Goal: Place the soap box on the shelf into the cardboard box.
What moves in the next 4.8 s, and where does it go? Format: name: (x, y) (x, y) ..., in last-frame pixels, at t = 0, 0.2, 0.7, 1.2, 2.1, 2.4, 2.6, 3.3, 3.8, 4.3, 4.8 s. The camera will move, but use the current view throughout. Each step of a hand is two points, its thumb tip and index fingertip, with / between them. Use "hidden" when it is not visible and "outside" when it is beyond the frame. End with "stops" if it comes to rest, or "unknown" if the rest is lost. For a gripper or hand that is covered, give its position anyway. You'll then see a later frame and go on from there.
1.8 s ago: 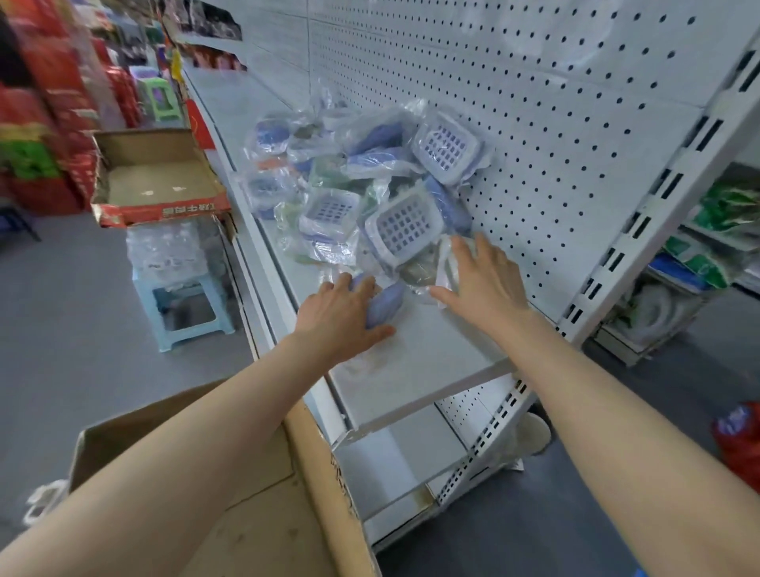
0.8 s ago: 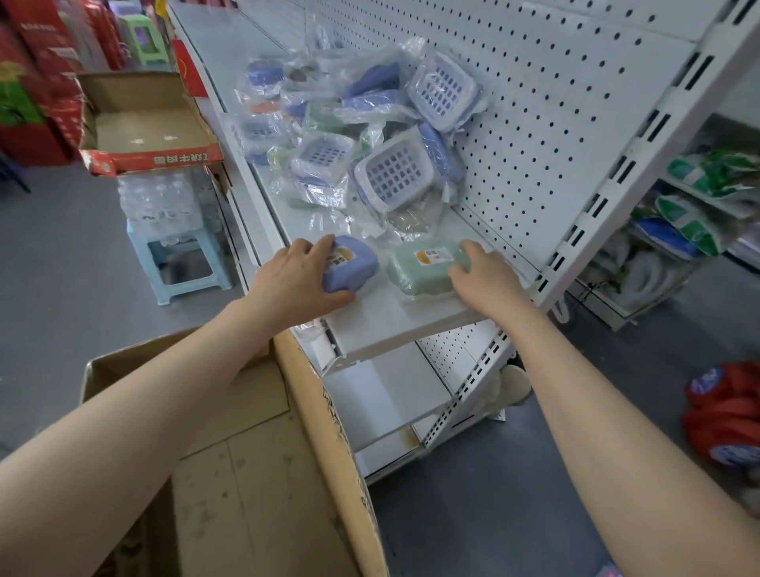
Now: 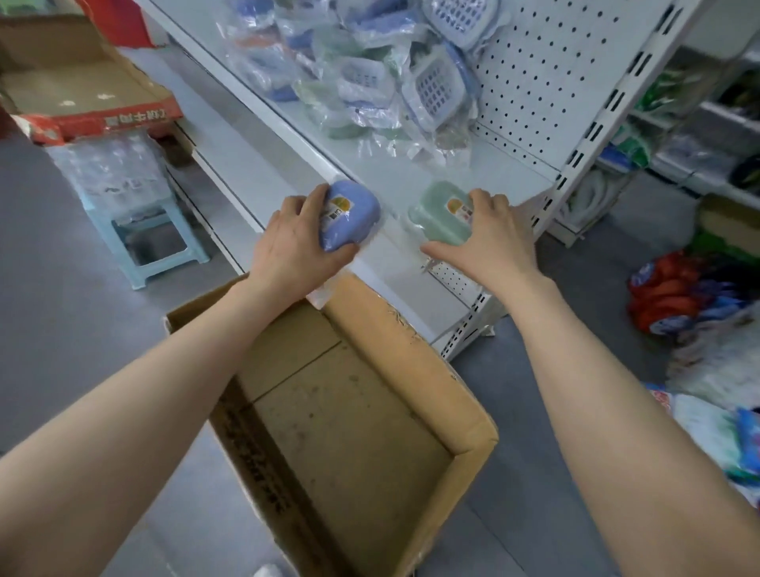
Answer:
blue soap box in plastic wrap: (348, 214) (313, 239) (209, 283) (45, 214) outside outside outside (18, 58) (80, 90) (74, 80) (65, 79)
green soap box in plastic wrap: (444, 213) (415, 246) (280, 275) (94, 196) outside outside outside (42, 48) (77, 69) (62, 55) hidden
left hand: (356, 241)/(326, 182) (320, 270)/(288, 206) (217, 307)/(177, 257) (34, 232)/(6, 190) outside outside outside outside/(6, 40) (59, 84)/(72, 74) (55, 71)/(71, 65) (25, 29)/(41, 27)
right hand: (421, 245)/(470, 210) (392, 277)/(451, 239) (266, 295)/(331, 256) (91, 220)/(156, 201) outside/(12, 67) outside outside (47, 69)/(78, 70) (80, 91)/(104, 88) (73, 77)/(95, 74) (29, 35)/(49, 31)

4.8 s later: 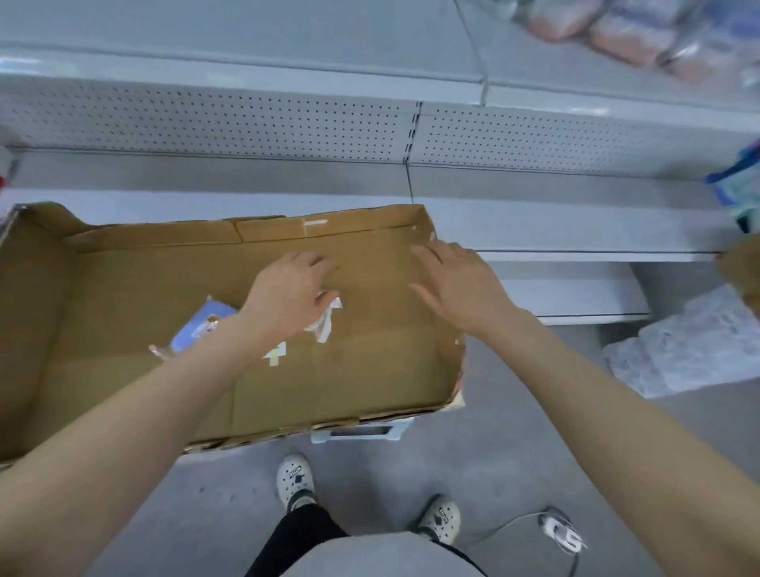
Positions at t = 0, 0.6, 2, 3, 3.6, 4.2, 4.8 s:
blue soap box with white grid base: hidden outside outside outside (668, 208) (424, 321) (319, 347)
blue soap box with white grid base: hidden outside outside outside (700, 163) (446, 246) (347, 266)
left hand: (333, 292)/(335, 265) (725, 240)/(735, 207) outside outside (672, 219)/(651, 189) (444, 335)/(421, 320) (351, 362)/(332, 329)
right hand: (414, 286)/(422, 252) outside outside outside (687, 183)/(683, 143) (454, 254)/(430, 229) (373, 276)/(352, 273)

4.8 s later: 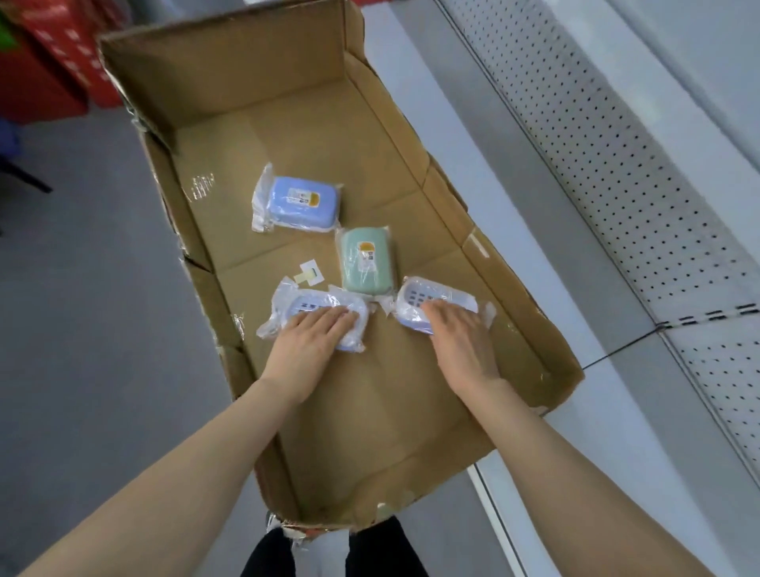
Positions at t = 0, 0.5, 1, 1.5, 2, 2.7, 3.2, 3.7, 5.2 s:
blue soap box with white grid base: (325, 316) (325, 310) (319, 297) stops
left hand: (316, 360)/(346, 322) (334, 341)/(347, 309) (397, 431)/(436, 414) outside unknown
right hand: (440, 345)/(429, 316) (441, 327)/(442, 305) (558, 548)/(596, 508) outside unknown

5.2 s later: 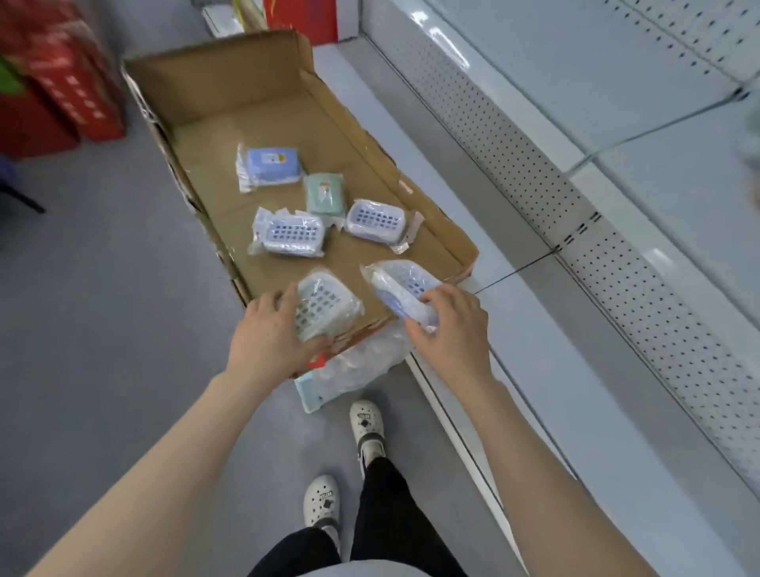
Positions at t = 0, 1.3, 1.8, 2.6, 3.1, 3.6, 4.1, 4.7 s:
green soap box with white grid base: (322, 306) (323, 254) (302, 263) stops
blue soap box with white grid base: (406, 292) (366, 232) stops
left hand: (331, 335)/(294, 281) (329, 274)/(328, 251) (464, 344)/(482, 320) outside outside outside outside outside
right hand: (412, 319)/(425, 305) (404, 269)/(411, 246) (559, 419)/(589, 389) unknown

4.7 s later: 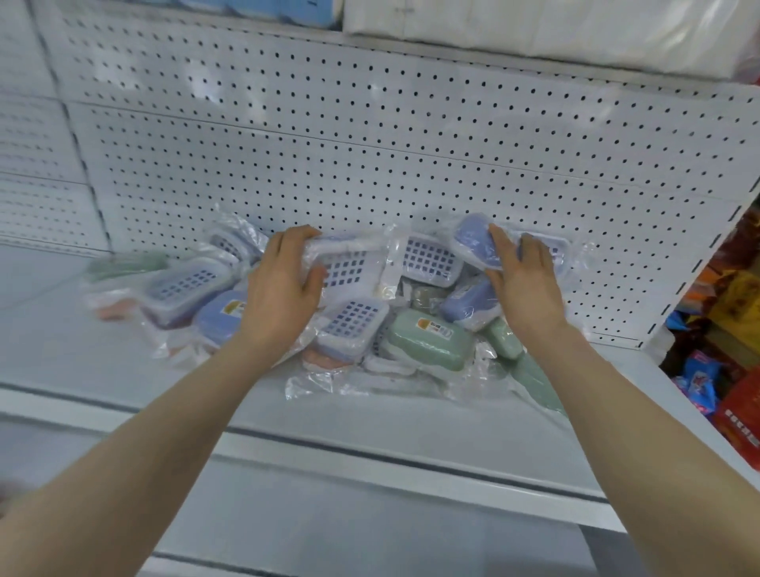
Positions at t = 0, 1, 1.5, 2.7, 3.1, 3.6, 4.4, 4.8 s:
blue soap box with white grid base: (348, 268) outside outside outside hidden hidden hidden hidden
blue soap box with white grid base: (482, 243) outside outside outside hidden hidden hidden hidden
blue soap box with white grid base: (351, 327) (351, 327) (351, 327) (351, 327) (351, 327) (351, 327) (354, 316) (352, 310)
green soap box with white grid base: (427, 341) (427, 341) (427, 341) (427, 341) (427, 341) (427, 341) (427, 341) (428, 316)
left hand: (316, 266)/(311, 233) outside outside outside outside (78, 466)/(103, 422) (364, 379)/(363, 317) (378, 361)/(368, 305)
right hand: (492, 271)/(501, 230) outside outside outside outside (199, 482)/(216, 425) (436, 380)/(452, 308) (470, 317)/(465, 307)

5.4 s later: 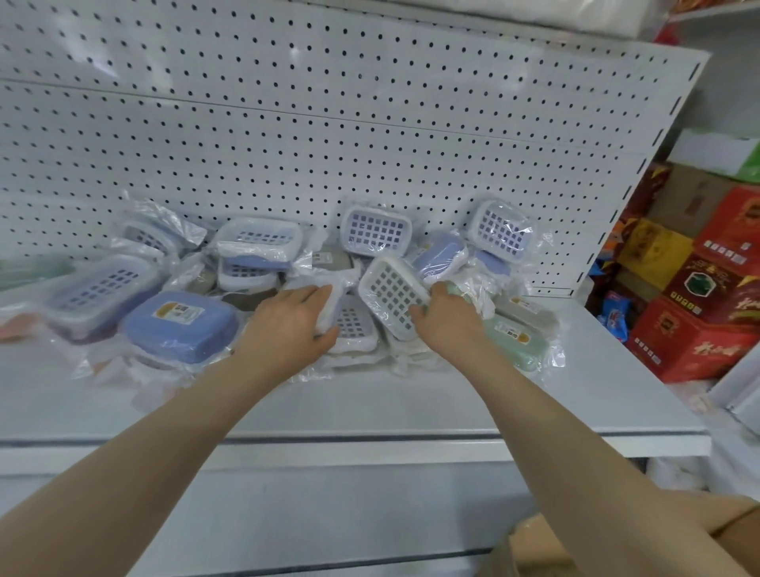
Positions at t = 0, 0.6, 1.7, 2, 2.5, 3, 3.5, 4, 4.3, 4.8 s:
blue soap box with white grid base: (318, 302) (320, 312) (319, 289) (302, 265) (372, 259) (389, 277) outside outside hidden hidden
green soap box with white grid base: (394, 295) (386, 319) (414, 279) (404, 251) (457, 261) (481, 279) (148, 293) outside outside outside
left hand: (334, 330)/(324, 300) (335, 348)/(326, 310) (323, 333)/(320, 282) (301, 302)/(291, 248) (377, 288)/(365, 244) (385, 323)/(386, 273) (10, 402)/(11, 336) outside unknown
right hand: (418, 303)/(434, 297) (372, 342)/(394, 324) (425, 316)/(457, 252) (406, 289)/(444, 224) (464, 295)/(508, 232) (483, 314)/(532, 252) (148, 333)/(210, 251) outside outside outside

